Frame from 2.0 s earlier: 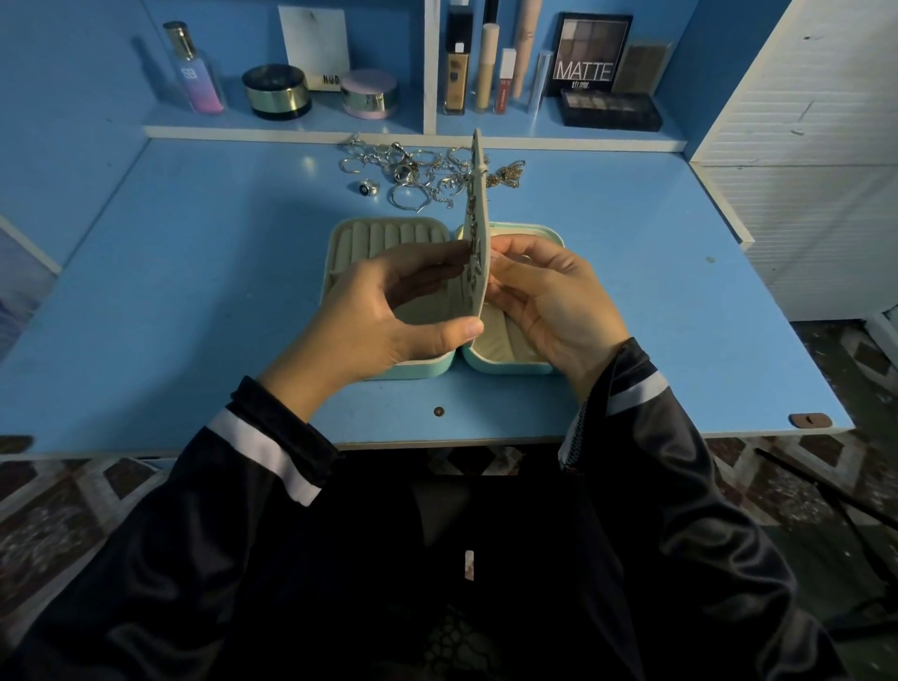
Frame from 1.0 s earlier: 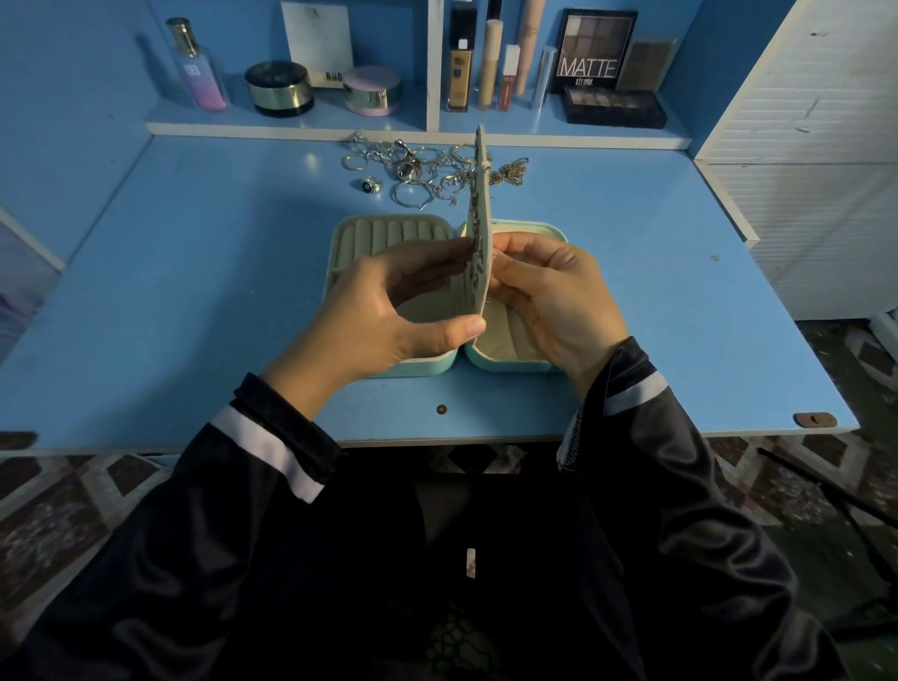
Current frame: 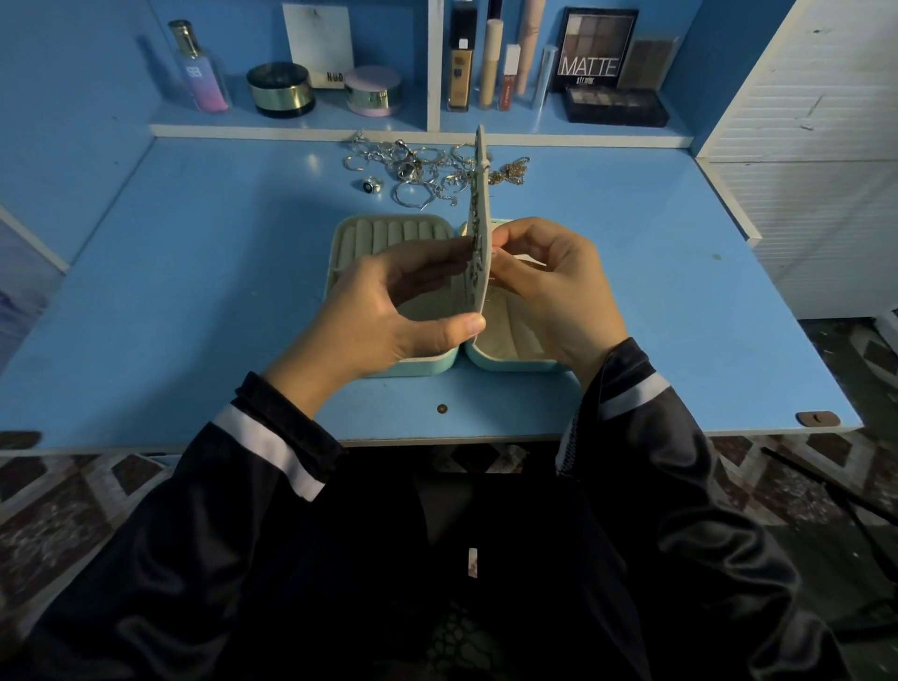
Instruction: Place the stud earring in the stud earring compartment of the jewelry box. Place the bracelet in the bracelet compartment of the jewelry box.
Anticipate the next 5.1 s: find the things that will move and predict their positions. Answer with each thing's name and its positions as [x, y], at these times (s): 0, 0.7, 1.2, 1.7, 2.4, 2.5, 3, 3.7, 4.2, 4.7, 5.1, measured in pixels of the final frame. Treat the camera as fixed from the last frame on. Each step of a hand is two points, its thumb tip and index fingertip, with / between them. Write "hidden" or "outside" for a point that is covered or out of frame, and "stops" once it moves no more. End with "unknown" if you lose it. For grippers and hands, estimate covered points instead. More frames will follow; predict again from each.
left hand: [476, 324]/[472, 250] [477, 323]/[469, 252] [480, 325]/[472, 251] [481, 323]/[470, 253] [487, 319]/[476, 244] [491, 320]/[481, 241] [485, 235]/[496, 207] [499, 266]/[502, 218] [492, 261]/[492, 220] [437, 255]/[444, 209] [426, 253]/[409, 207]
right hand: [484, 252]/[486, 252] [486, 250]/[487, 250] [486, 248]/[484, 249] [485, 249]/[485, 248] [510, 179]/[508, 139] [509, 177]/[511, 126] [535, 195]/[521, 160] [577, 267]/[576, 232] [560, 294]/[564, 257] [546, 366]/[578, 274] [565, 308]/[581, 251]

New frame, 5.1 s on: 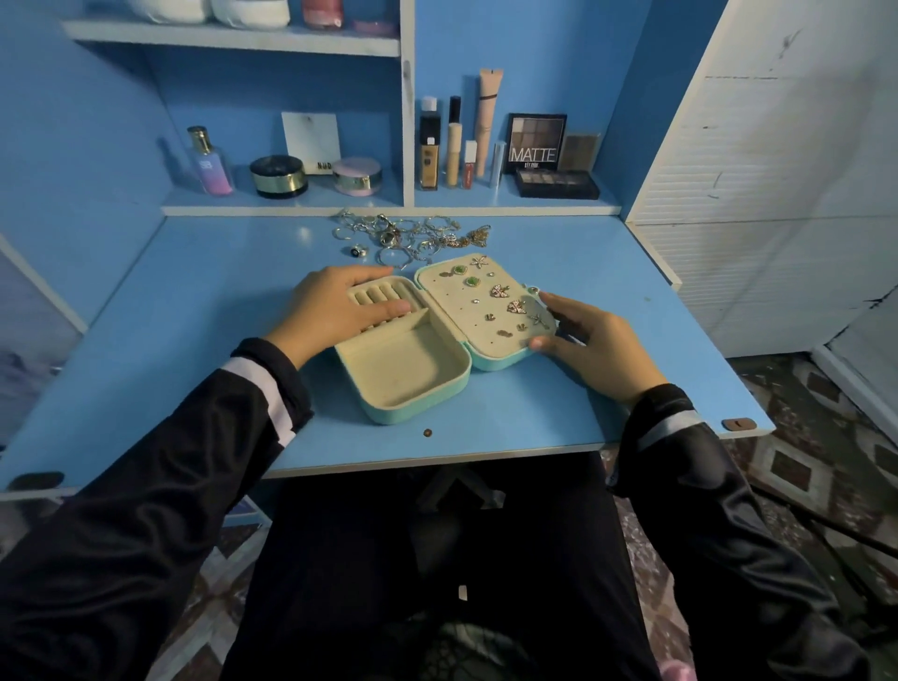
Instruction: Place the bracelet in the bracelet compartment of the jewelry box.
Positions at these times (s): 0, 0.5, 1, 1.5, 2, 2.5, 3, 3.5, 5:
left hand: [409, 304]/[392, 268] [415, 326]/[394, 279] [422, 288]/[414, 260] [393, 291]/[373, 265] [384, 296]/[360, 262] [367, 252]/[373, 252] [400, 214]/[403, 212] [405, 228]/[408, 226] [402, 206]/[407, 207]
right hand: [526, 344]/[537, 298] [525, 327]/[539, 296] [516, 332]/[542, 289] [496, 314]/[503, 269] [489, 306]/[488, 266] [488, 263]/[485, 259] [466, 220]/[463, 215] [453, 232]/[448, 229] [460, 202]/[456, 199]

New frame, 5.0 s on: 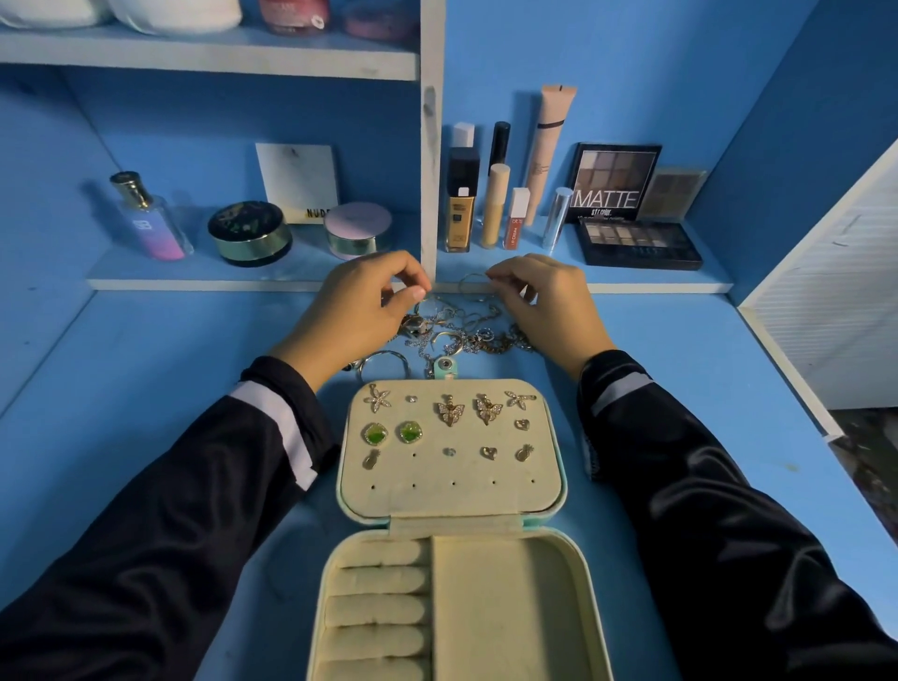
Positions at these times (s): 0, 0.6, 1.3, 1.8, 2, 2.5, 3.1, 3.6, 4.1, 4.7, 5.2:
gold hoop: [446, 344] [446, 344] [446, 344] [446, 343] [444, 342] [441, 308] [457, 491] [471, 586] stops
gold hoop: [477, 288] [475, 295] [475, 290] [474, 289] [477, 286] [494, 286] [531, 397] [566, 482] [553, 549] [534, 600] [529, 595]
left hand: [417, 290]/[423, 290] [395, 288]/[404, 288] [413, 284]/[420, 287] [414, 281]/[413, 290] [412, 278]/[411, 283] [419, 288]/[421, 289] [446, 456]/[450, 458] [487, 548]/[482, 551] [483, 547]/[485, 552] [461, 520]/[457, 487] [455, 512]/[426, 429]
right hand: [500, 280]/[495, 273] [500, 282]/[494, 274] [500, 281]/[494, 271] [499, 282]/[493, 272] [502, 278]/[496, 271] [520, 283]/[515, 274] [560, 383]/[553, 372] [603, 467]/[592, 454] [588, 527]/[576, 513] [551, 562]/[539, 557] [546, 559]/[527, 553]

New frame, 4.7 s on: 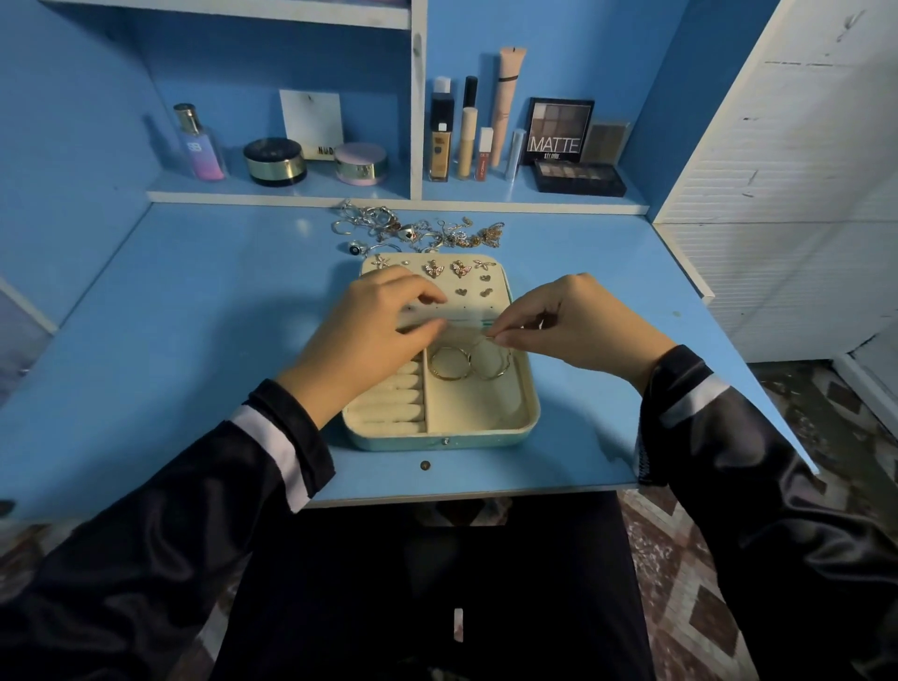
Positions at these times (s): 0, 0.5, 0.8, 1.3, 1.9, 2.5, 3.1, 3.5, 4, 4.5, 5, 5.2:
large silver hoop: hidden hidden hidden hidden hidden [385, 220] [385, 216] [378, 211] [369, 192] [363, 181] [361, 182] [369, 185]
large silver hoop: [384, 256] [384, 256] [384, 256] [384, 256] [384, 256] [391, 255] [400, 257] [404, 259] [408, 252] [408, 219] [441, 179] [461, 186]
left hand: [441, 318]/[439, 300] [437, 314]/[416, 274] [435, 314]/[419, 277] [392, 245]/[393, 235] [358, 210]/[361, 204] [365, 217]/[371, 215] [369, 213]/[371, 215] [359, 193]/[361, 199] [349, 179]/[351, 180] [342, 169]/[342, 164] [339, 169]/[340, 163] [346, 174]/[348, 166]
right hand: [500, 337]/[493, 335] [498, 345]/[486, 343] [504, 343]/[498, 355] [491, 268]/[487, 260] [431, 218]/[432, 219] [401, 243]/[390, 238] [405, 237]/[396, 234] [403, 237]/[400, 237] [405, 225]/[405, 228] [419, 194]/[417, 198] [458, 160]/[454, 163] [477, 167]/[475, 175]

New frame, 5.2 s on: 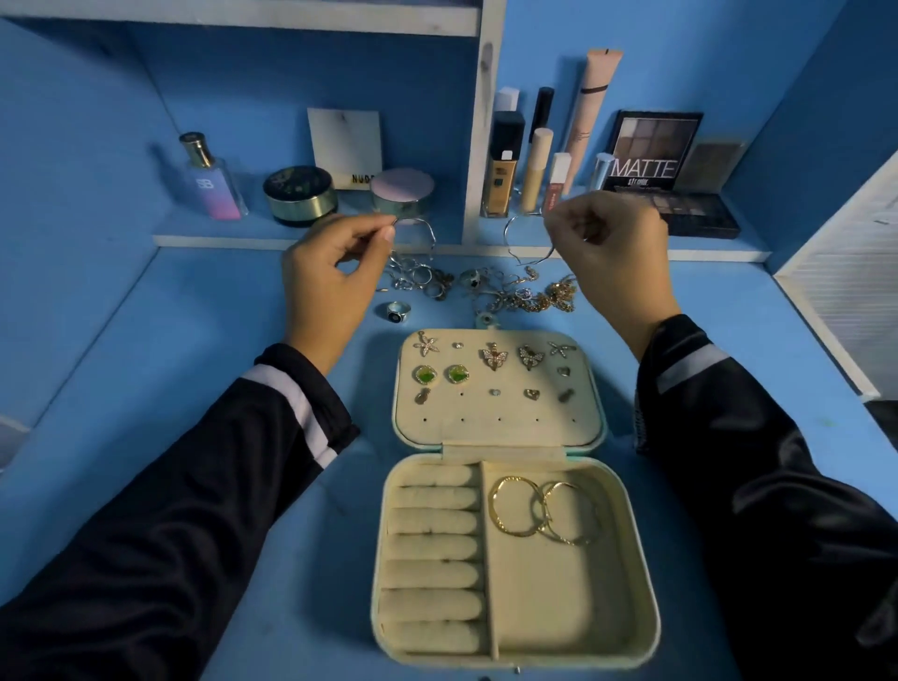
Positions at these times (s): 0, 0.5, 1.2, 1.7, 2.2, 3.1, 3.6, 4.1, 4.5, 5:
large silver hoop: [413, 240] [499, 388] [522, 542] stops
large silver hoop: [529, 237] [594, 316] [615, 423] [608, 448] [582, 528] [588, 544] stops
left hand: [383, 228]/[386, 216] [476, 359]/[492, 348] [532, 500]/[549, 504] [534, 512]/[553, 497] [485, 444]/[491, 400] [477, 435]/[484, 390] [388, 288]/[397, 276] [371, 276]/[381, 264] [358, 270]/[364, 255] [360, 275]/[365, 276]
right hand: [554, 218]/[551, 227] [626, 295]/[621, 304] [652, 405]/[645, 408] [636, 427]/[631, 433] [589, 493]/[582, 498] [575, 502]/[566, 501] [549, 314]/[543, 312] [491, 285]/[489, 282] [490, 286]/[487, 283] [494, 288]/[491, 291]

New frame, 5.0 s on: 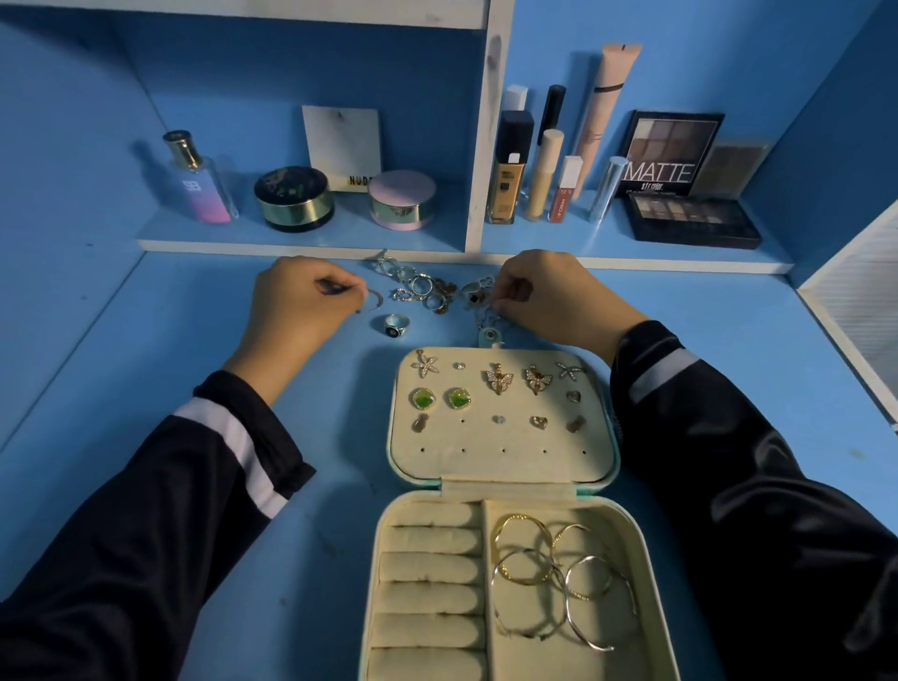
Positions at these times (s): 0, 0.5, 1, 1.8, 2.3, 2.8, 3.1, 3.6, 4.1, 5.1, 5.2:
small silver hoop: [366, 300] [370, 291] [380, 298] [547, 628] [535, 677] stops
small silver hoop: [492, 316] [507, 306] [542, 311] [613, 485] [620, 552] [618, 640] [614, 680] outside stops
left hand: [358, 286]/[362, 287] [358, 281]/[360, 282] [377, 287]/[384, 286] [568, 602]/[578, 605] [569, 668]/[580, 645] [516, 531]/[528, 488] [504, 516]/[499, 439] [502, 512]/[500, 446] [422, 374]/[432, 338] [396, 353]/[423, 342] [396, 353]/[423, 340]
right hand: [500, 300]/[497, 304] [505, 289]/[501, 292] [551, 300]/[544, 302] [631, 464]/[627, 464] [638, 534]/[629, 530] [626, 609]/[611, 603] [599, 644]/[576, 640] [594, 643]/[569, 636] [613, 390]/[610, 378] [584, 358]/[559, 347] [583, 358]/[560, 348]

